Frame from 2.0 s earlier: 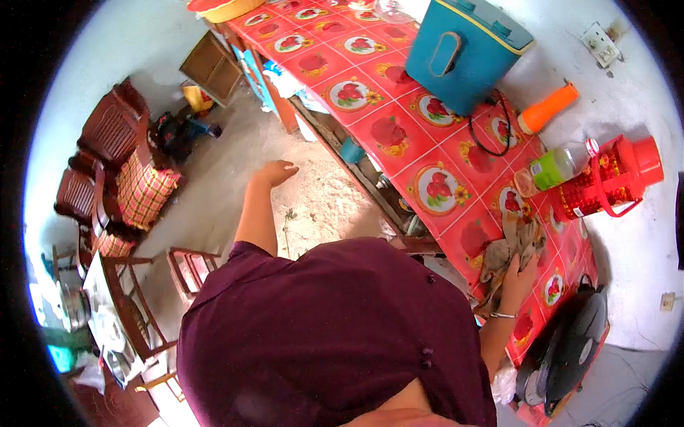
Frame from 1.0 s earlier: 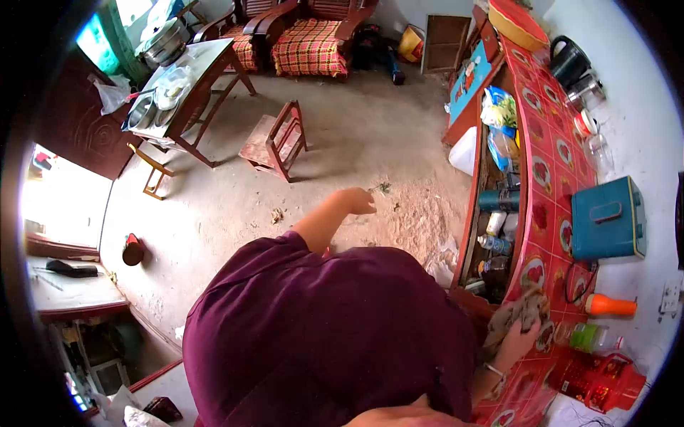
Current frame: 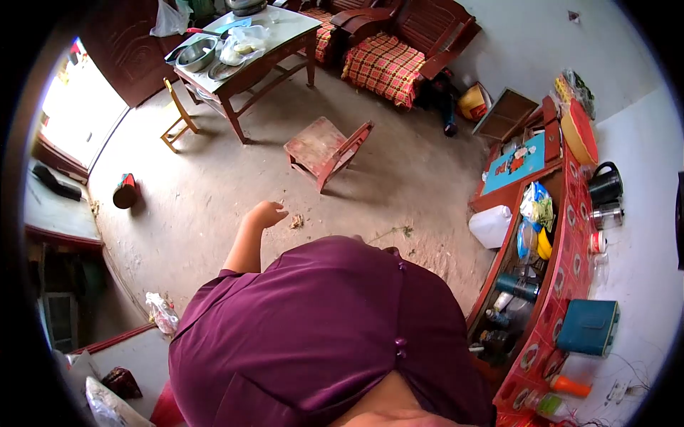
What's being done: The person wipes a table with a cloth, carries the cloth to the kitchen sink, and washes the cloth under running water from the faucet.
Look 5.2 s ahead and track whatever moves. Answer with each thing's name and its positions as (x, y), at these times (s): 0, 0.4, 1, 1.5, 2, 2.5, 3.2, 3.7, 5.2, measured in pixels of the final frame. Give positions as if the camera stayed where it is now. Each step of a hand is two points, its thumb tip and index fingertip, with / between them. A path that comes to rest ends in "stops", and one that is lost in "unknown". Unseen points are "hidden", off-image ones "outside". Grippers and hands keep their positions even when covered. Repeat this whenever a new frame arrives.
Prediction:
beige cloth with orange stripe: hidden hidden (363, 182) (221, 148) (173, 148) (151, 135) (164, 108) (160, 87) hidden
white plastic bag with food: (245, 44) (245, 44) (245, 44) (245, 44) (245, 44) (245, 44) (245, 48) (254, 37) (295, 18)
left hand: (286, 215)/(280, 209) (273, 217)/(264, 214) (266, 217)/(253, 211) (225, 156)/(220, 128) (171, 147)/(166, 146) (153, 132)/(148, 135) (160, 109)/(157, 111) (159, 87)/(155, 89) unknown
right hand: (435, 297)/(441, 294) (427, 265)/(428, 260) (370, 187)/(365, 180) (228, 143)/(217, 144) (211, 121)/(208, 120) (236, 68)/(245, 62) (233, 37)/(239, 29) (255, 9)/(255, 9) outside

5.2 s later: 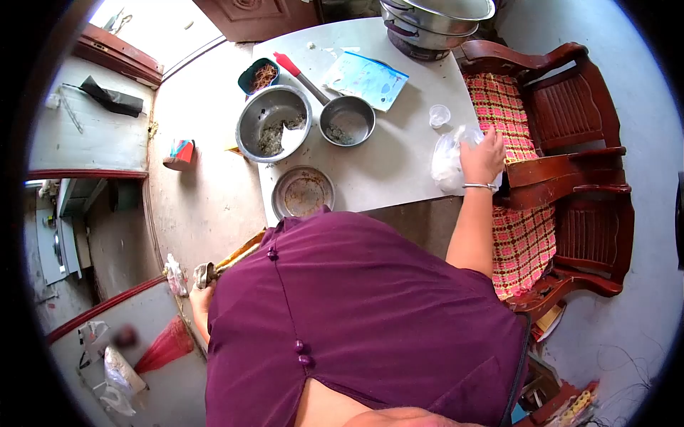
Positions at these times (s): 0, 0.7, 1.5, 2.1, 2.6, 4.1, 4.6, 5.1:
beige cloth with orange stripe: hidden (214, 293) (226, 254) (219, 260) (212, 292) (208, 239) (212, 248) (207, 260)
small saucepan with red handle: (346, 121) (347, 121) (422, 138) (425, 131) stops
large steel bowl: (274, 123) (274, 123) (274, 123) (274, 123) (271, 122) (395, 186) stops
right hand: (462, 147)/(484, 133) (358, 136)/(358, 143) (429, 161)/(421, 163) (342, 159)/(343, 161) (294, 131)/(293, 136) (407, 219)/(403, 218) (377, 232)/(378, 228) (318, 211)/(321, 218)

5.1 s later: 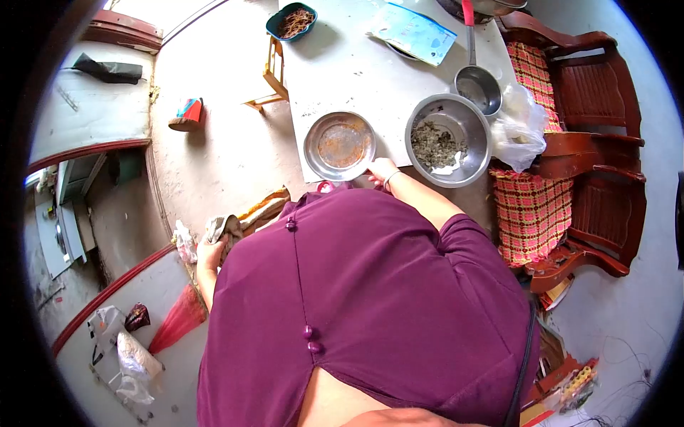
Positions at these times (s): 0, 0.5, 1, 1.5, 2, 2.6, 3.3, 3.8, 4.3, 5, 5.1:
beige cloth with orange stripe: (235, 223) (219, 233) (217, 220) (235, 212) (275, 217) (329, 178) (337, 144) (304, 89) (330, 105) (356, 101) (360, 97)
shallow steel plate: (340, 146) (403, 107) (453, 140) (443, 142) stops
left hand: (225, 238)/(221, 231) (216, 243)/(213, 236) (208, 222)/(206, 215) (227, 201)/(225, 189) (256, 215)/(253, 199) (304, 196)/(306, 188) (287, 143)/(289, 135) (219, 115)/(213, 110) (284, 116)/(289, 105) (313, 139)/(332, 120) (320, 135)/(338, 115)
right hand: (364, 163)/(366, 171) (425, 145)/(424, 147) (458, 170)/(453, 173) (385, 185)/(384, 177) (322, 220)/(319, 208) (366, 171)/(366, 158) (350, 118)/(365, 101) (271, 79)/(272, 79) (346, 119)/(350, 107) (376, 93)/(403, 94) (381, 86)/(407, 85)

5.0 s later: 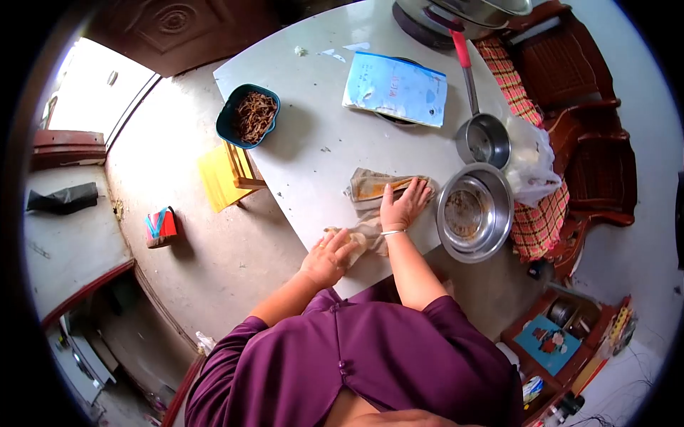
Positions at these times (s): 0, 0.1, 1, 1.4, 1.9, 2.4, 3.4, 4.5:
beige cloth with orange stripe: (372, 207) (375, 201) (310, 218) (293, 232) (316, 235) (307, 252) (296, 320) (249, 407)
teal bowl of brown food: (249, 116) (249, 116) (249, 116) (249, 116) (249, 118) (375, 197) (399, 204) (399, 204)
left hand: (343, 270)/(356, 243) (348, 262)/(361, 235) (317, 261)/(314, 244) (310, 269)/(307, 241) (314, 267)/(308, 243) (305, 288)/(311, 272) (288, 338)/(281, 315) (278, 382)/(273, 370)
right hand: (388, 186)/(418, 178) (391, 176)/(418, 167) (270, 220)/(260, 215) (266, 218)/(258, 214) (264, 128)/(266, 131) (388, 214)/(387, 214) (303, 327)/(300, 313) outside

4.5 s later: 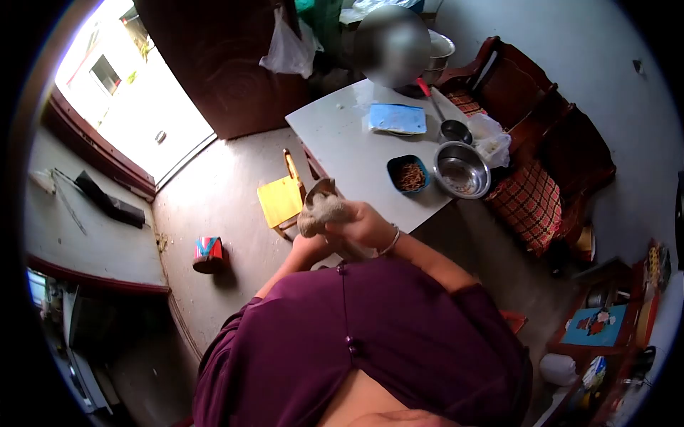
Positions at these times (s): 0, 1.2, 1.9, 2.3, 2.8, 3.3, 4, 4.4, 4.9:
beige cloth with orange stripe: (324, 210) (342, 139) (337, 137) (333, 119) (329, 105) (313, 98) (324, 102) stops
left hand: (342, 233)/(341, 217) (300, 140)/(305, 135) (326, 155)/(324, 140) (324, 131)/(320, 120) (327, 116)/(323, 106) stops
right hand: (328, 223)/(321, 215) (380, 129)/(378, 132) (336, 140)/(342, 138) (332, 119)/(341, 120) (335, 97)/(343, 97) (315, 85)/(317, 87) (366, 97)/(371, 96) stops

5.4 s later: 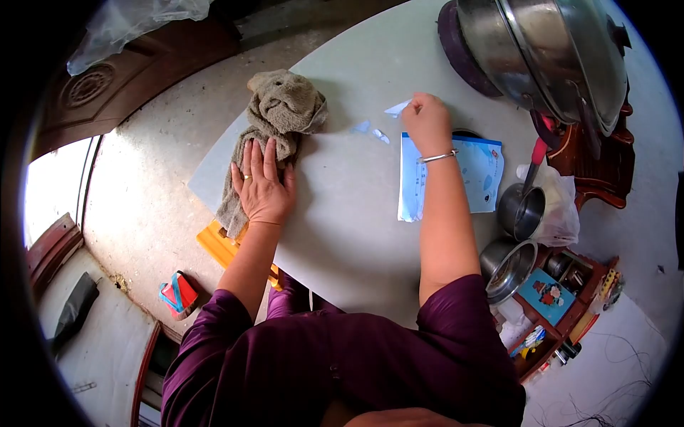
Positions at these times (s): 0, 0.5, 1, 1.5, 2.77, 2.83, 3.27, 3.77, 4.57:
small white paper scrap: hidden (423, 92) (267, 59) stops
narrow pale blue paper scrap: (382, 136) (382, 136) (382, 136) (379, 141) (278, 41) (278, 41) hidden hidden hidden
right hand: (413, 105)/(413, 104) (428, 90)/(423, 91) (322, 126)/(339, 100) (368, 144)/(381, 126) (292, 108)/(295, 98) (297, 110)/(302, 102) (364, 141)/(375, 123) (361, 136)/(369, 122) (361, 138)/(368, 126)

